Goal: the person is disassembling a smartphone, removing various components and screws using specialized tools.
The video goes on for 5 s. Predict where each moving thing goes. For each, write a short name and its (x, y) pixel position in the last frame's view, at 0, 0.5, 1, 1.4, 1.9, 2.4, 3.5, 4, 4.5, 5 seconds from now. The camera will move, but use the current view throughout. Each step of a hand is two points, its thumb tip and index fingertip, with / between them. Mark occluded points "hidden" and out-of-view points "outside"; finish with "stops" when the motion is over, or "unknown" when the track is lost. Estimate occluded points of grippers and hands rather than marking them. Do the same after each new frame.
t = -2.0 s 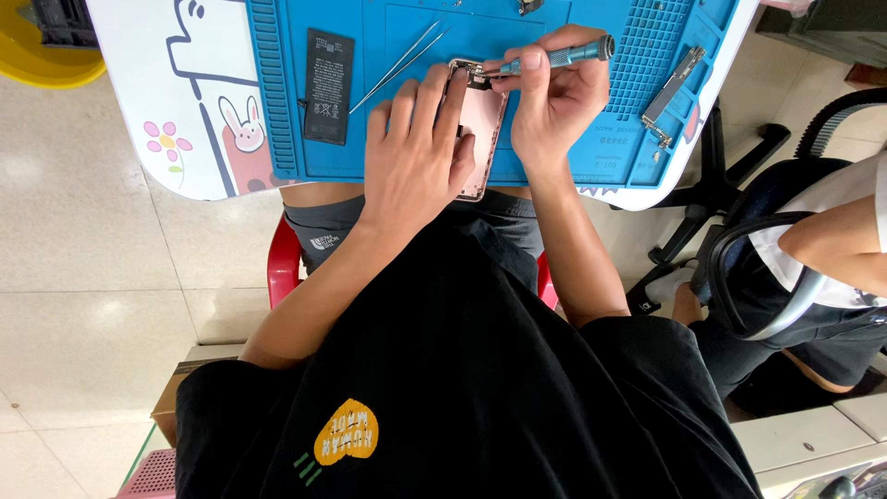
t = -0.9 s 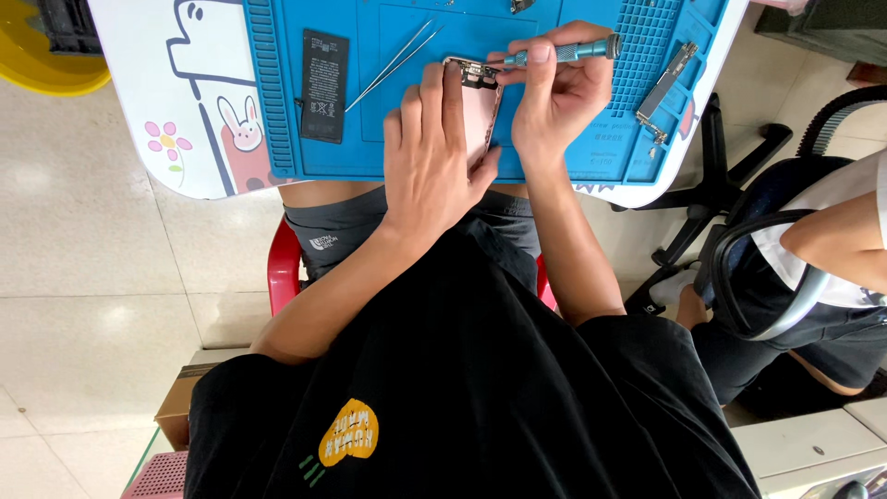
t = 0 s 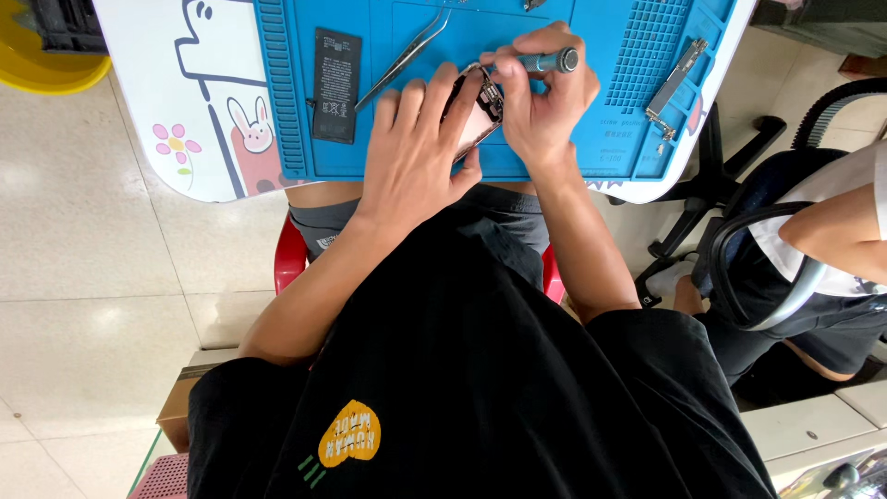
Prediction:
blue precision screwdriver: (536, 62) (527, 66) (524, 67) (520, 69) (522, 69) (520, 71) (522, 68) (517, 72) (516, 72) (520, 66)
right hand: (509, 63)/(518, 51) (500, 64)/(513, 57) (495, 66)/(511, 56) (490, 67)/(506, 58) (493, 68)/(507, 59) (489, 71)/(504, 60) (493, 69)/(506, 53) (487, 75)/(499, 59) (485, 75)/(497, 59) (490, 64)/(545, 35)

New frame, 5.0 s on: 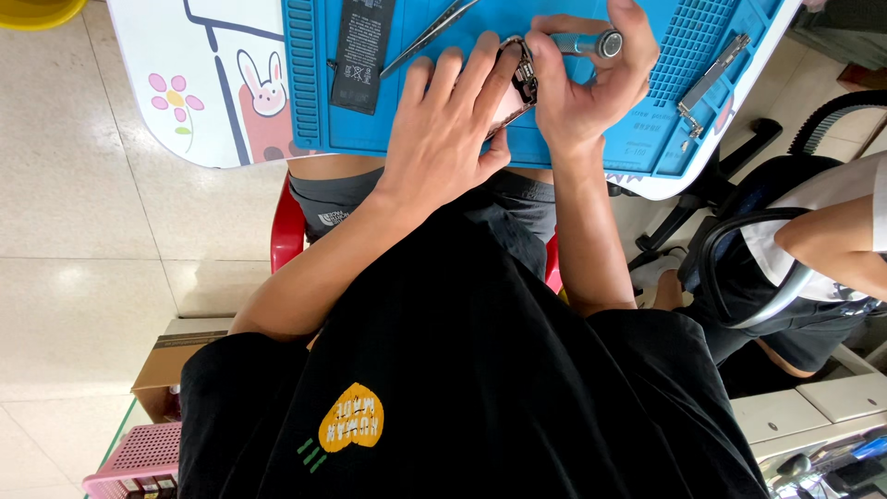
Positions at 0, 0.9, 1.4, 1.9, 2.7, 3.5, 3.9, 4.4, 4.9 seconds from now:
blue precision screwdriver: (574, 43) (574, 42) (576, 44) (573, 45) (564, 53) (566, 48) (565, 47) (574, 35) (586, 18)
right hand: (537, 38)/(611, 10) (550, 45)/(621, 29) (553, 45)/(624, 31) (547, 47)/(615, 35) (539, 55)/(599, 48) (543, 51)/(606, 39) (543, 50)/(602, 49) (560, 38)/(628, 30) (573, 19)/(646, 3)

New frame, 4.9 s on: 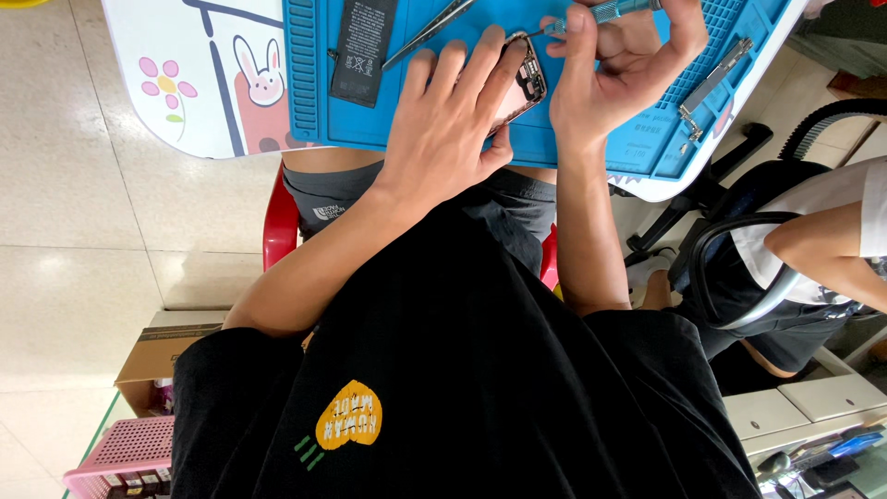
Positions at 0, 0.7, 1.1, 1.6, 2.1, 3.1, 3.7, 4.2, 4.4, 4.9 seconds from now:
blue precision screwdriver: (599, 12) (600, 15) (598, 18) (593, 20) (591, 23) (619, 12) stops
right hand: (586, 13)/outside (586, 14)/(662, 2) (581, 20)/(660, 4) (574, 22)/(649, 10) (570, 26)/(649, 19) (602, 14)/outside stops

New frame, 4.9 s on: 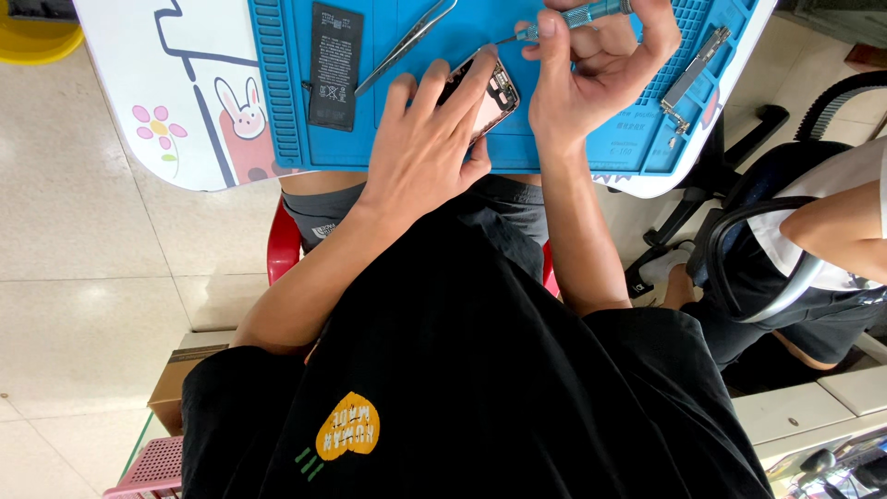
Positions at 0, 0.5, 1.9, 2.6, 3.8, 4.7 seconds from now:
blue precision screwdriver: (568, 18) (579, 20) (544, 41) (537, 52) (522, 56) (525, 53)
right hand: (554, 20)/(631, 1) (565, 22)/(641, 5) (527, 36)/(588, 32) (519, 50)/(573, 54) (524, 70)/(554, 59) (528, 60)/(566, 51)

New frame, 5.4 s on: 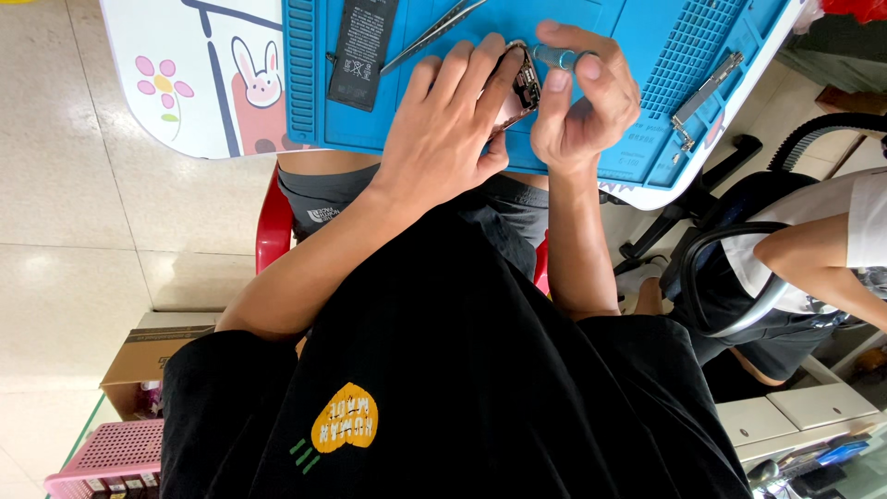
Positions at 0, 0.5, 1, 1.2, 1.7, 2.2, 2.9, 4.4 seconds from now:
blue precision screwdriver: (556, 57) (551, 61) (545, 60) (542, 60) (541, 63) (538, 66) (542, 63) (552, 55)
right hand: (560, 74)/(584, 65) (553, 73)/(572, 69) (548, 79)/(555, 72) (548, 79)/(551, 75) (537, 73)/(547, 76) (534, 67)/(538, 77) (539, 70)/(546, 79) (546, 66)/(571, 63)

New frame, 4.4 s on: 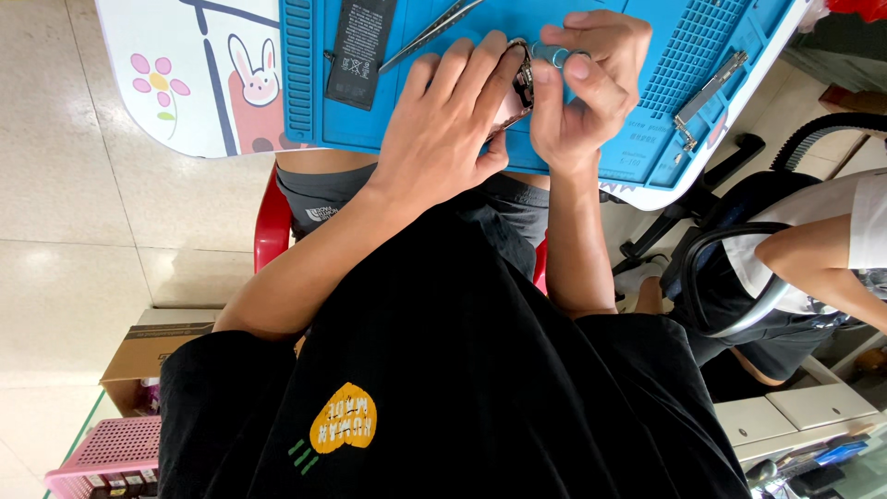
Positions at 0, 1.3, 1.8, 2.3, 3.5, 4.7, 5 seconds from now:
blue precision screwdriver: (553, 54) (562, 49) (561, 47) (558, 51) (566, 49) (564, 53) (581, 50)
right hand: (547, 66)/(572, 63) (559, 62)/(596, 52) (569, 67)/(596, 47) (549, 62)/(583, 54) (556, 56)/(593, 50) (534, 47)/(592, 57) (535, 41)/(611, 55)

